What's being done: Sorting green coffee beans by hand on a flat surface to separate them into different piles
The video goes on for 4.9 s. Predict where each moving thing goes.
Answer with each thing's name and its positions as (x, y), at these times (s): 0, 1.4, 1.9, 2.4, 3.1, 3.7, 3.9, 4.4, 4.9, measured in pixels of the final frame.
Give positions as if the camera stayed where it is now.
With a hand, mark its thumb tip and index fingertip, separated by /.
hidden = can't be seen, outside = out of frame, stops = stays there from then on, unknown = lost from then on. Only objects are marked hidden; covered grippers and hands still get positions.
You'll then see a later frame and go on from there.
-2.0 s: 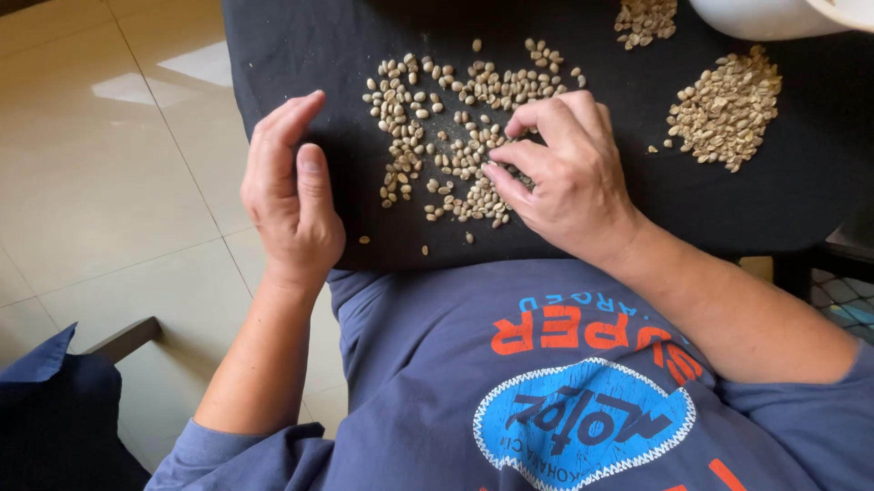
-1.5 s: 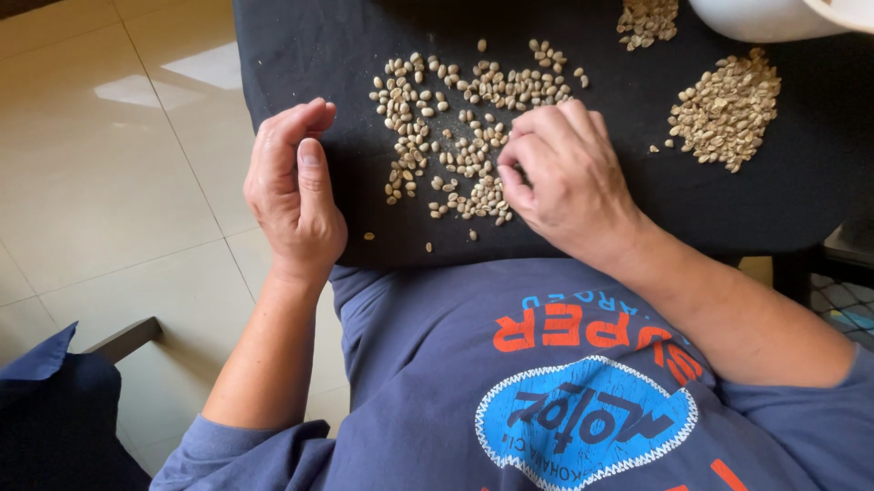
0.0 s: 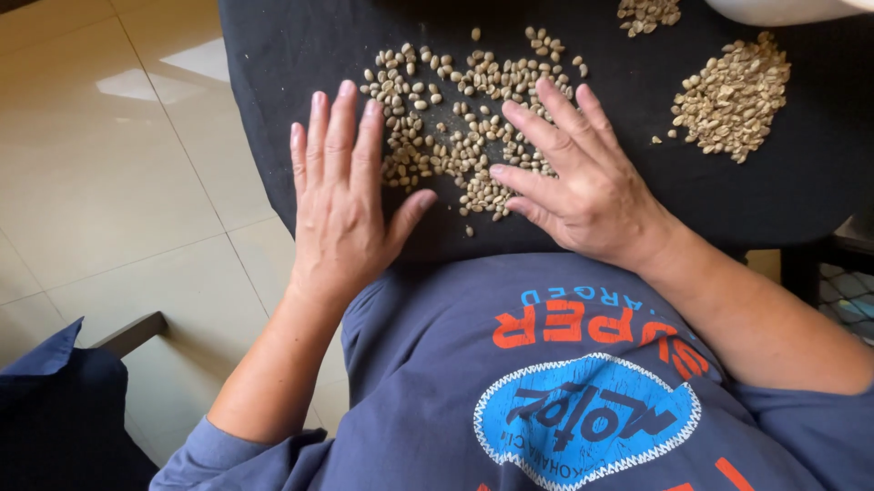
loose batch of green coffee beans: (462, 128) (479, 121) stops
single green coffee bean: hidden (677, 103) (651, 12) hidden hidden hidden hidden hidden hidden
left hand: (434, 190)/(374, 106) (381, 166)/(366, 119) (377, 166)/(368, 124) stops
right hand: (503, 201)/(497, 172) (685, 114)/(683, 105) (663, 13)/(659, 0) (600, 181)/(616, 173) (678, 152)/(676, 151) (644, 156)/(654, 124) (664, 152)/(672, 128) (554, 208)/(545, 178) (595, 156)/(585, 131)

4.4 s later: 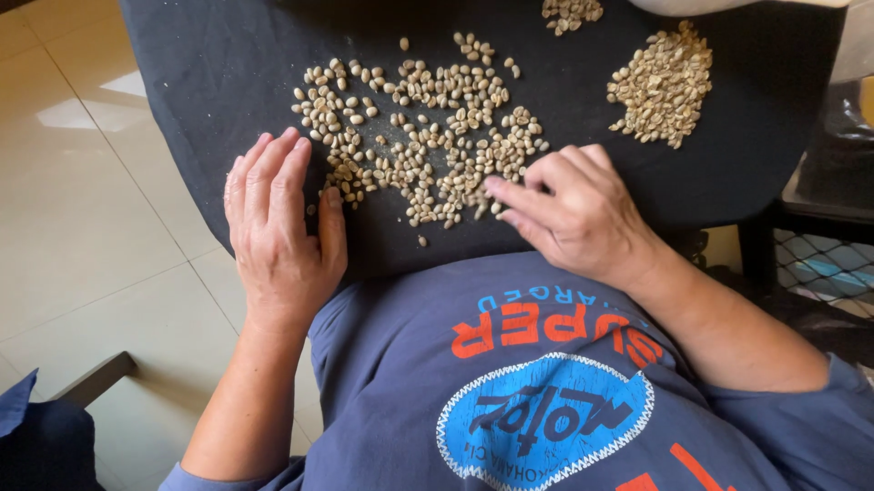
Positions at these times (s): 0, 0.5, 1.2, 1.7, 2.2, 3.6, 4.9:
loose batch of green coffee beans: (423, 131) (423, 131) (423, 131) (423, 131) (410, 133) stops
right hand: (504, 211)/(491, 184) (536, 158)/(523, 134) (511, 156)/(515, 163) (485, 135)/(479, 126) (464, 221)/(450, 189) (455, 147)/(474, 152) (479, 158)/(472, 152)

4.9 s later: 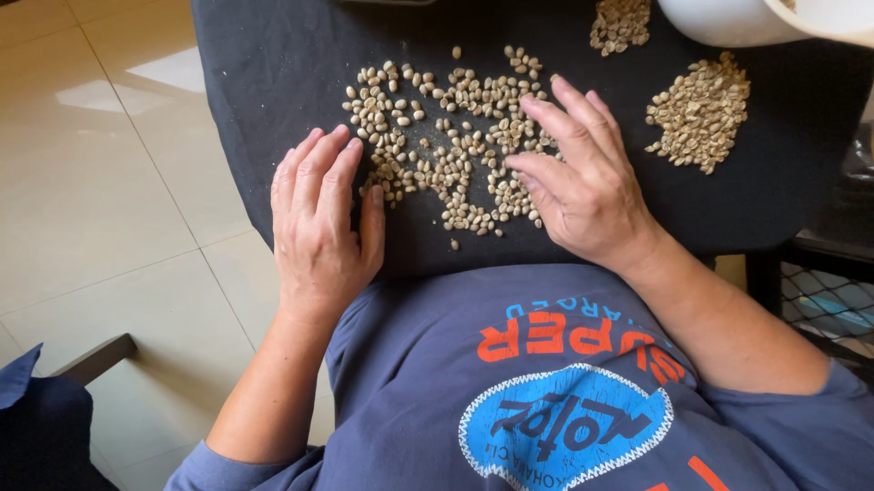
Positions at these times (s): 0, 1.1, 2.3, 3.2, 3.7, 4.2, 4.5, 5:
loose batch of green coffee beans: (448, 142) (428, 143) (444, 154) stops
single green coffee bean: hidden hidden hidden (406, 91) (464, 103) (514, 105) (622, 30) hidden
right hand: (519, 168)/(512, 162) (442, 197)/(430, 109) (514, 77)/(521, 76) (407, 88)/(414, 83) (471, 106)/(473, 94) (515, 112)/(516, 92) (630, 32)/(622, 22) (405, 134)/(385, 125)

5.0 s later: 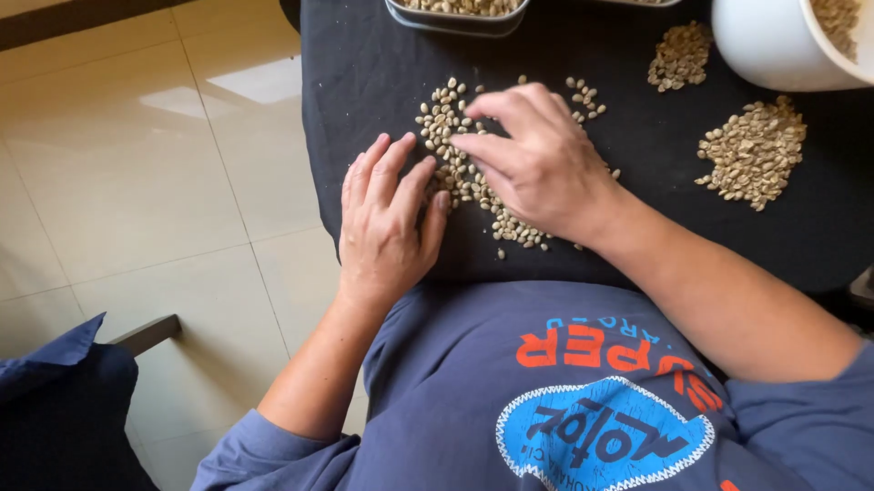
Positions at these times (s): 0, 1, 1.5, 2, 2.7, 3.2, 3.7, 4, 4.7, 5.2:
loose batch of green coffee beans: (478, 170) (478, 170) (478, 170) (478, 170) (506, 162) (500, 164) (500, 164) (500, 164) (490, 162) (515, 169)
single green coffee bean: hidden (427, 146) (484, 133) (666, 56) hidden hidden hidden hidden hidden hidden
left hand: (440, 191)/(431, 164) (338, 188)/(354, 172) (346, 188)/(363, 171) (368, 182)/(386, 166) (480, 227)/(464, 168) (455, 207)/(452, 176) (442, 204)/(445, 181) (441, 204)/(444, 181) (443, 202)/(444, 178) (451, 200)/(442, 161)
right hand: (470, 148)/(455, 138) (429, 135)/(439, 130) (489, 132)/(487, 127) (677, 61)/(679, 53) (520, 203)/(532, 115) (511, 116)/(523, 107) (511, 113)/(528, 123) (536, 91)/(553, 106) (487, 212)/(491, 104) (569, 267)/(587, 157)

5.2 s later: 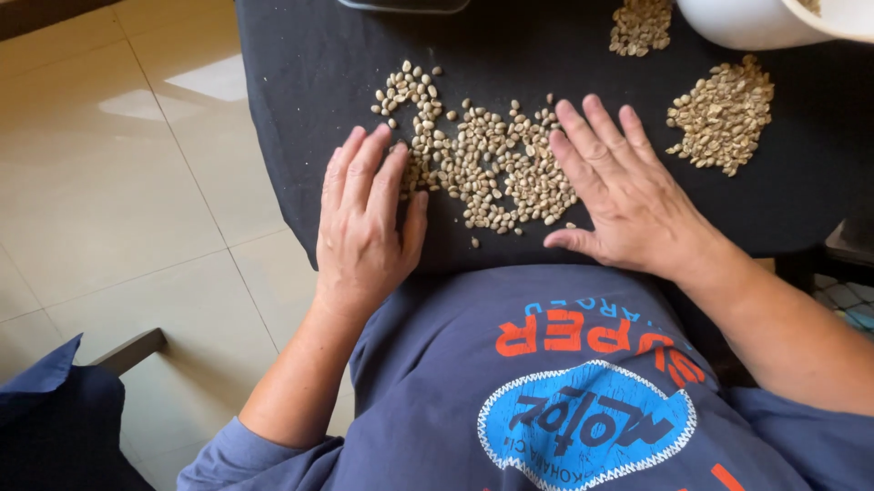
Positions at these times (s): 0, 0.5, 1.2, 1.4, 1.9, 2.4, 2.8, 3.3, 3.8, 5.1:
loose batch of green coffee beans: (481, 153) (485, 159) (501, 166) (501, 166) (501, 166) (487, 152) (491, 152) (476, 148) (489, 152) (475, 155)
left hand: (417, 191)/(403, 150) (488, 218)/(453, 114) (435, 67)/(432, 80) (464, 58)/(462, 73) (594, 31)/(609, 5) (536, 237)/(527, 128) (497, 226)/(462, 107) (507, 265)/(489, 156) (505, 266)/(506, 173) (358, 168)/(367, 143)
right hand: (544, 249)/(553, 135) (507, 244)/(518, 122) (595, 167)/(585, 96) (661, 155)/(636, 112) (727, 151)/(693, 132) (716, 152)/(693, 134) (556, 241)/(563, 169) (527, 264)/(521, 163) (568, 222)/(583, 153) (647, 31)/(657, 30)

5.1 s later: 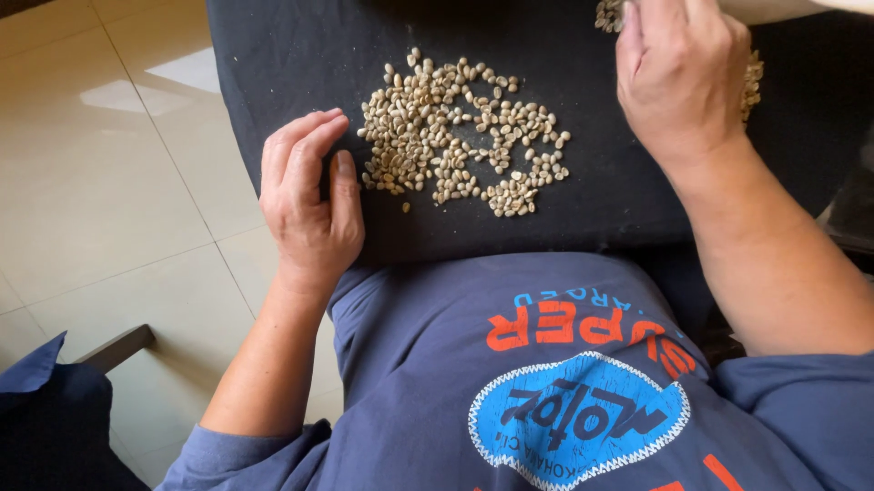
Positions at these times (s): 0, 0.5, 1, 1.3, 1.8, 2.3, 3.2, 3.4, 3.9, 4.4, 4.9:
loose batch of green coffee beans: (457, 136) (467, 136) (467, 133) (462, 134) (463, 136) (463, 136) (463, 136) (463, 136) (482, 125) (476, 116) (465, 122)
left hand: (336, 151)/(344, 124) (489, 211)/(467, 114) (495, 258)/(492, 160) (460, 222)/(418, 110) (456, 212)/(413, 111) (455, 207)/(412, 110) (452, 207)/(414, 110) (452, 207)/(414, 110) (543, 187)/(505, 66) (531, 125)/(494, 26) (439, 127)/(432, 44)
right hand: (636, 5)/(645, 4) (513, 228)/(501, 138) (558, 167)/(552, 148) (524, 138)/(518, 117) (534, 147)/(526, 121) (559, 141)/(553, 111) (527, 135)/(536, 143) (557, 127)/(566, 135) (687, 129)/(682, 125) (676, 151)/(666, 142) (527, 199)/(514, 143)

